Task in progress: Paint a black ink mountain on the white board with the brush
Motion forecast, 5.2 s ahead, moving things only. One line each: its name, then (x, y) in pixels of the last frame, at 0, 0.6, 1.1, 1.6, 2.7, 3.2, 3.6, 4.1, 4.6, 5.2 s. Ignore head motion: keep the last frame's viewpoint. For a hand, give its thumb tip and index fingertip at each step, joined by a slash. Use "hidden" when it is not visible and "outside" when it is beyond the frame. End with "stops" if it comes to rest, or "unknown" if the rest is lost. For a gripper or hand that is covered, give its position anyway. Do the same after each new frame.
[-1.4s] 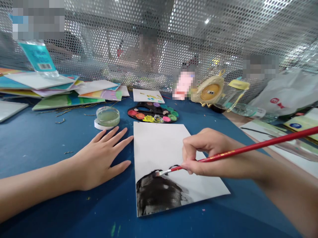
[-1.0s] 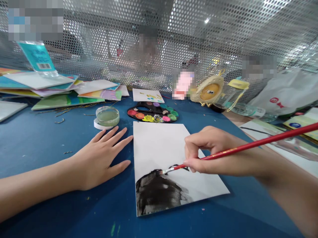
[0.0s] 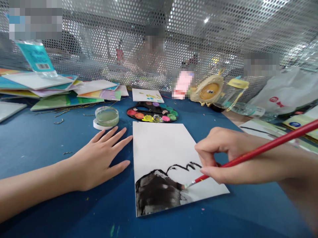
red-handled paintbrush: (249, 156) (238, 156) (236, 152) (246, 157) (227, 175) (252, 172) (254, 178) (263, 175) (308, 189) outside
right hand: (206, 167)/(226, 174) (186, 162)/(201, 170) (181, 165)/(197, 170) (199, 167)/(216, 174) (170, 189)/(187, 191) (210, 181)/(234, 187) (206, 190)/(232, 193) (221, 182)/(242, 185) (256, 201)/(242, 198) (243, 183)/(242, 198)

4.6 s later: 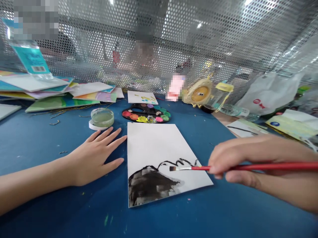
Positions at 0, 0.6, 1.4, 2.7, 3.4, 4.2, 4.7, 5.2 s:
red-handled paintbrush: (251, 167) (267, 170) (273, 175) (250, 189) (249, 179) (247, 189) (245, 190) (207, 211)
right hand: (219, 180)/(211, 180) (215, 170)/(214, 182) (221, 170)/(220, 187) (214, 176)/(211, 190) (222, 172)/(209, 188) (219, 174)/(216, 197) (223, 185)/(215, 198) (192, 219)/(176, 206)

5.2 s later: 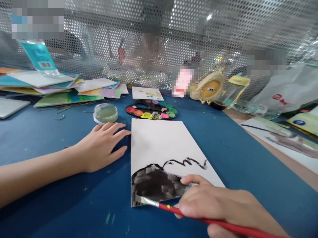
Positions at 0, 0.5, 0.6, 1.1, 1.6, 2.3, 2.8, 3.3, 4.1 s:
red-handled paintbrush: (226, 226) (219, 218) (211, 222) (231, 208) (245, 199) (260, 189) (264, 195) (255, 192) (257, 183)
right hand: (206, 233)/(186, 216) (206, 224)/(190, 219) (203, 219)/(185, 211) (218, 207)/(207, 214) (230, 193)/(227, 205) (233, 181)/(240, 203) (241, 186)/(237, 200) (225, 181)/(213, 195) (229, 171)/(213, 187)

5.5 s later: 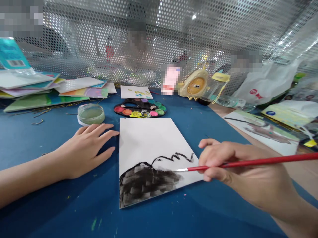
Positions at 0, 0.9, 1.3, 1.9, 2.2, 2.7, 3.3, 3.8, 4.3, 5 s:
red-handled paintbrush: (243, 163) (249, 189) (244, 199) (252, 188) (255, 190) (255, 197) (259, 205) (261, 203) (264, 206) (264, 203)
right hand: (202, 173)/(211, 173) (208, 181)/(212, 199) (199, 192)/(198, 199) (207, 169)/(214, 193) (210, 171)/(219, 195) (213, 177)/(215, 194) (224, 190)/(219, 202) (233, 198)/(223, 204) (235, 204)/(220, 207) (231, 200)/(223, 206)

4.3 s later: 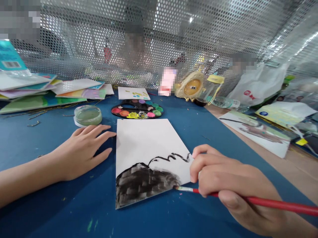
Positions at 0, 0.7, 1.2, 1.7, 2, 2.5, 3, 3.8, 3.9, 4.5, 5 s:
red-handled paintbrush: (247, 200) (248, 197) (251, 194) (249, 185) (248, 183) (247, 178) (242, 173) (243, 177) (242, 180) (238, 188) (226, 203)
right hand: (221, 199)/(210, 203) (218, 195)/(213, 202) (222, 193)/(215, 200) (216, 179)/(211, 193) (211, 178)/(206, 188) (212, 175)/(206, 186) (197, 162)/(194, 178) (200, 163)/(198, 179) (199, 163)/(194, 177) (197, 169)/(191, 181) (193, 180)/(189, 190)

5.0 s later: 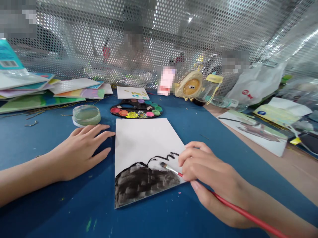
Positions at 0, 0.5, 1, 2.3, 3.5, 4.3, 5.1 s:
red-handled paintbrush: (224, 201) (214, 200) (206, 205) (196, 211) (204, 202) stops
right hand: (192, 178)/(188, 188) (191, 180)/(186, 194) (187, 185)/(183, 198) (181, 189)/(175, 200) (181, 182)/(174, 190) (185, 185)/(181, 196) (190, 190)/(191, 205)

